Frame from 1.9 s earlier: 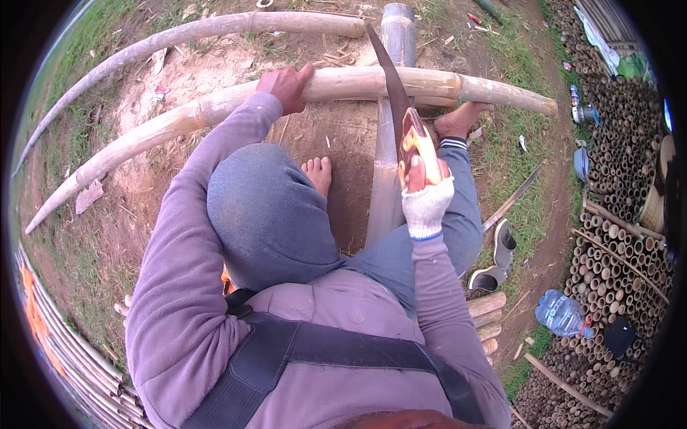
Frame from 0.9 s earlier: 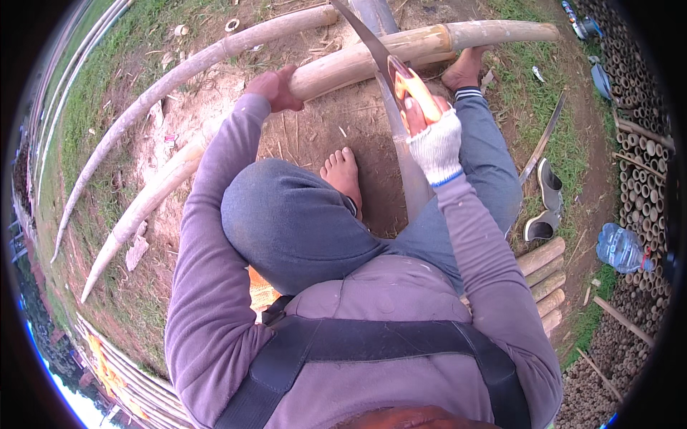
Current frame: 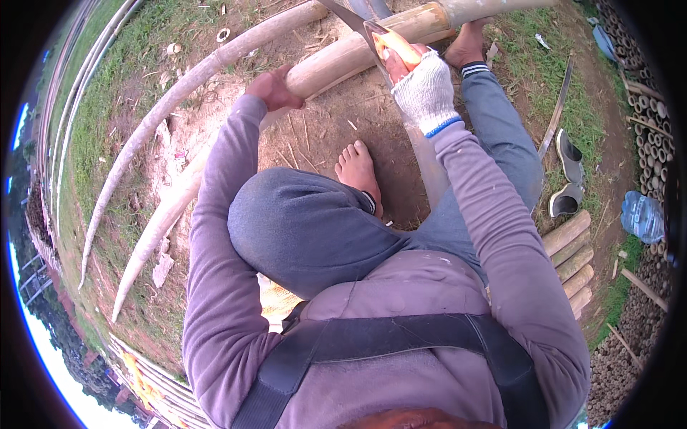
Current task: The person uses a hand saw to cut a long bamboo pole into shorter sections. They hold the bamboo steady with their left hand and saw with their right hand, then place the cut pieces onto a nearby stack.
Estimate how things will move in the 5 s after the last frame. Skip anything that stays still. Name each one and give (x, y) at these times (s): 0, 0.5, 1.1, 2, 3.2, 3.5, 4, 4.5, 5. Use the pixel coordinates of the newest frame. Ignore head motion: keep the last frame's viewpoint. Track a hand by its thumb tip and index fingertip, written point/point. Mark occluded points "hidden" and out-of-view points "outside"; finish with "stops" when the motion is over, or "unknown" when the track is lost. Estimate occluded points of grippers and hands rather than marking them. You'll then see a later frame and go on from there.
hand saw with orange handle: (370, 32) (367, 41) (372, 43) (378, 69) (373, 45) (393, 97) (410, 96) (396, 94) (401, 92)
long bamboo pole: (207, 159) (197, 166) (215, 148) (214, 155) (218, 144) (217, 153) (225, 138) (218, 149) (224, 139)
left hand: (298, 106)/(291, 69) (290, 107)/(288, 74) (308, 107)/(294, 66) (299, 103)/(286, 77) (305, 97)/(294, 70) (297, 105)/(286, 75) (311, 97)/(301, 64) (296, 102)/(285, 69) (308, 100)/(298, 64)
right hand: (384, 52)/(402, 55) (382, 72)/(397, 72) (391, 73)/(404, 70) (404, 112)/(412, 105) (388, 72)/(402, 72) (421, 149)/(428, 145) (435, 152)/(441, 149) (421, 140)/(429, 136) (419, 136)/(430, 133)

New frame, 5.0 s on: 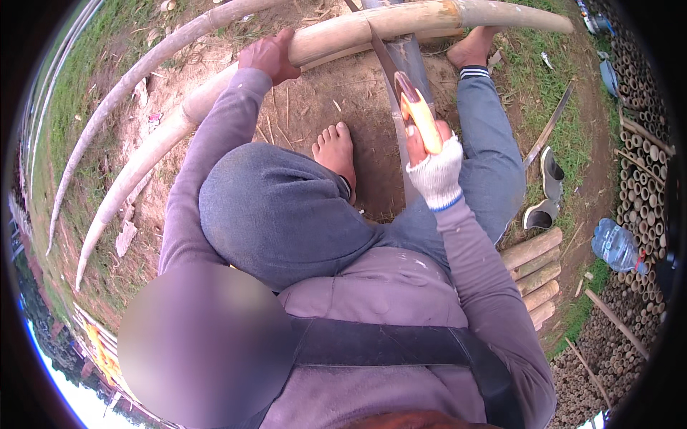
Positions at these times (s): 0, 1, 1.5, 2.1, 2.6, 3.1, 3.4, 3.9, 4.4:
hand saw with orange handle: (397, 79) (370, 27) (376, 30) (374, 46) (376, 52) (372, 30) (408, 124) (401, 111) (392, 75)
long bamboo pole: (199, 105) (192, 114) (190, 113) (192, 115) (183, 117) (185, 113) (181, 123) (183, 118) (177, 124)
left hand: (294, 74)/(290, 34) (285, 70)/(277, 35) (284, 74)/(278, 37) (283, 75)/(272, 36) (284, 76)/(269, 40) (285, 74)/(272, 42) (280, 79)/(266, 45) (276, 80)/(260, 44) (276, 78)/(260, 40)
right hand: (408, 128)/(420, 126) (387, 58)/(400, 41) (384, 54)/(397, 39) (386, 77)/(398, 56) (389, 91)/(404, 68) (380, 60)/(392, 40) (421, 181)/(438, 148) (408, 161)/(422, 128) (392, 117)/(409, 87)

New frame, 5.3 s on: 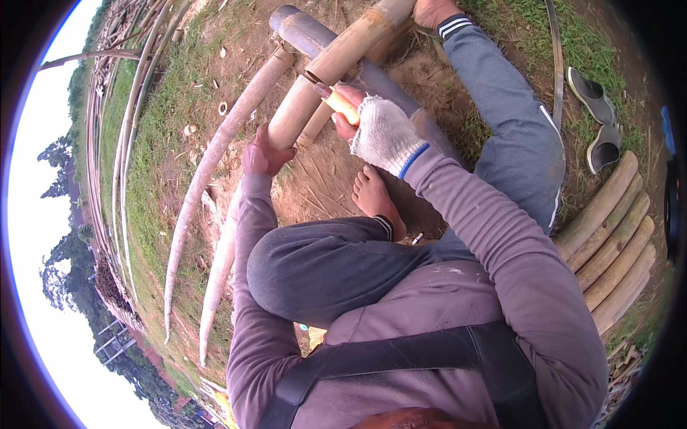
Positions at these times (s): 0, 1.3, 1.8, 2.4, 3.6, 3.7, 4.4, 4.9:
hand saw with orange handle: (325, 92) (374, 136) (380, 131) (542, 94) (539, 122) stops
long bamboo pole: (235, 209) (237, 211) (263, 222) (319, 127) stops
short bamboo section: hidden hidden (357, 35) (394, 5) (610, 210) (612, 229) (586, 322) (586, 322)
left hand: (292, 151)/(264, 123) (292, 155)/(263, 128) (327, 169)/(304, 141) (347, 85)/(317, 49) (414, 128)/(428, 89) (413, 121)/(426, 84) (322, 69)/(319, 42) (288, 97)/(276, 69)
right hand: (339, 121)/(342, 93) (403, 185)/(403, 144) (404, 174)/(408, 134) (546, 134)/(552, 131) (617, 208)/(611, 193) (616, 233)/(619, 222) (551, 371)/(559, 376) (560, 348)/(554, 354)

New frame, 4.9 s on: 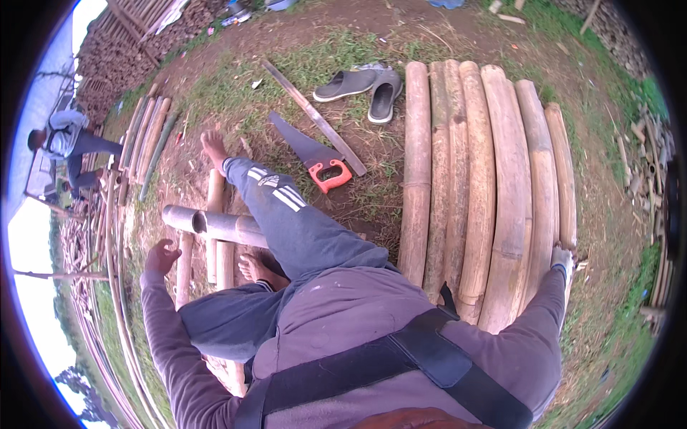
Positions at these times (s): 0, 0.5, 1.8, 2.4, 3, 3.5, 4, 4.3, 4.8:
long bamboo pole: (224, 268) (224, 268) (214, 330) (232, 277) (220, 282) (215, 309) (218, 319) (211, 298) (204, 255)
flat bamboo measuring stick: (313, 115) (313, 115) (313, 115) (313, 115) (313, 115) (305, 93) (309, 83) (216, 72) (200, 152)
left hand: (177, 253)/(167, 242) (186, 299)/(187, 290) (213, 328)/(194, 317) (183, 270)/(170, 257) (219, 291)/(195, 286) (213, 279)/(196, 274) (210, 273)/(199, 274) (204, 265)/(193, 257) (212, 231)/(199, 218)
right hand: (556, 242)/(562, 252) (424, 118)/(427, 95) (263, 196)/(257, 182) (197, 161)/(209, 163) (356, 129)/(368, 125) (335, 135)/(340, 132) (312, 115)/(317, 114) (241, 107)/(242, 111) (207, 197)/(207, 196)

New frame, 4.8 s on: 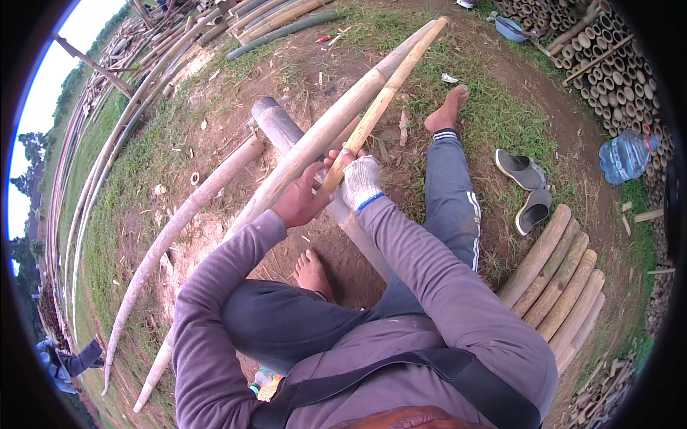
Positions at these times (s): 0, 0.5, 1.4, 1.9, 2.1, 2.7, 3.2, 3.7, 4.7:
hand saw with orange handle: hidden hidden (474, 241) (484, 235) (488, 233) (433, 233) (347, 224) (349, 230) (343, 226)
long bamboo pole: (274, 188) (279, 171) (291, 182) (285, 186) (288, 181) (280, 188) (274, 192) (278, 196) (281, 194)
flat bamboo measuring stick: (381, 102) (374, 89) (343, 97) (334, 107) (338, 107) (317, 127) (304, 140) hidden hidden
left hand: (332, 199)/(321, 166) (330, 172)/(323, 146) (295, 155)/(294, 139) (292, 156)/(291, 142) (296, 154)/(295, 141) (289, 157)/(287, 140) (289, 156)/(291, 138) (296, 155)/(295, 138) (292, 154)/(286, 146)
right hand: (345, 150)/(343, 146) (341, 127)/(341, 126) (480, 237)/(482, 234) (468, 245)/(468, 247) (480, 246)/(482, 248) (472, 269)/(474, 262) (374, 266)/(380, 254) (371, 271)/(376, 259) (358, 256)/(370, 253)

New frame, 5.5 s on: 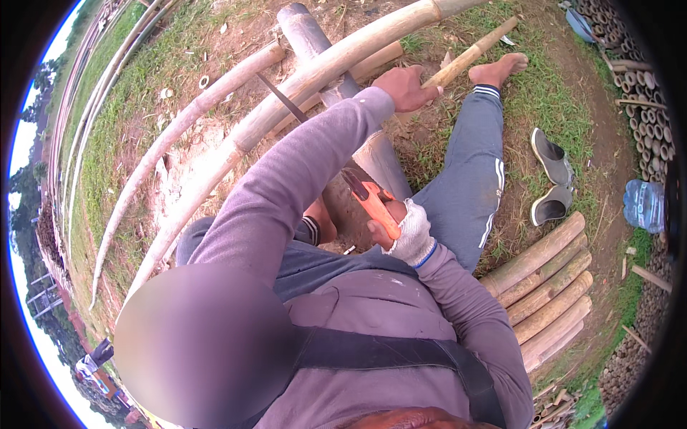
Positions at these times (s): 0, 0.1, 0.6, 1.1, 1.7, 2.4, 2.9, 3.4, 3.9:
hand saw with orange handle: (349, 177) (356, 167) (345, 119) (332, 111) (324, 116) (326, 119) (311, 96) (305, 86) (306, 83)
long bamboo pole: (274, 109) (274, 109) (247, 135) (247, 135) (249, 133) (249, 133) (250, 132) stops
flat bamboo measuring stick: (467, 58) (444, 75) stops
left hand: (430, 87)/(416, 68) (425, 88)/(412, 62) (260, 144)/(239, 115) (263, 149)/(245, 128) (260, 151)/(240, 124) (260, 150)/(242, 125) stops
right hand: (368, 226)/(375, 209) (376, 220)/(382, 208) (373, 165)/(376, 158) (363, 156)/(367, 149) (345, 156)/(359, 130) (348, 161)/(361, 134) (335, 130)/(343, 108) (327, 120)/(334, 97) (328, 115)/(335, 94)

